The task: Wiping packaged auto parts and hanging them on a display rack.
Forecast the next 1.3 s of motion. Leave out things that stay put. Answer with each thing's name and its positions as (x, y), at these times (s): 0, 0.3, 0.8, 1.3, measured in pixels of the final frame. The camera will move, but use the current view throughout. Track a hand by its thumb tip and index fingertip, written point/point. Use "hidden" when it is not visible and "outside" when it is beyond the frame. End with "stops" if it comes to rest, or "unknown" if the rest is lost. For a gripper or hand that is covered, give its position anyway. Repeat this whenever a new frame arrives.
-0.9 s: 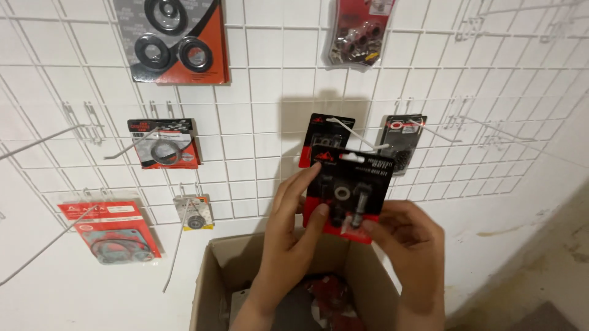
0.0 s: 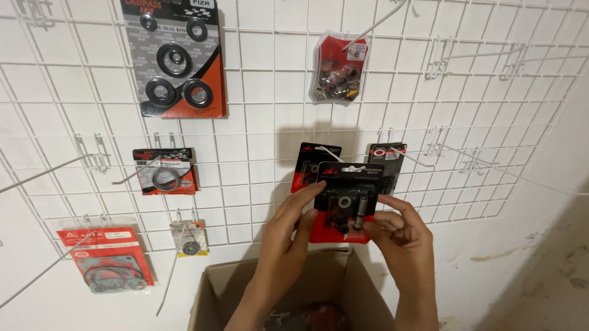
black and red blister pack of metal parts: (345, 202) (336, 197) (326, 182) (320, 177)
left hand: (314, 215)/(324, 185) (308, 207)/(314, 178) (302, 186)/(310, 163) (299, 180)/(309, 158)
right hand: (367, 228)/(377, 197) (363, 208)/(363, 195) (348, 193)/(351, 182) (342, 186)/(344, 179)

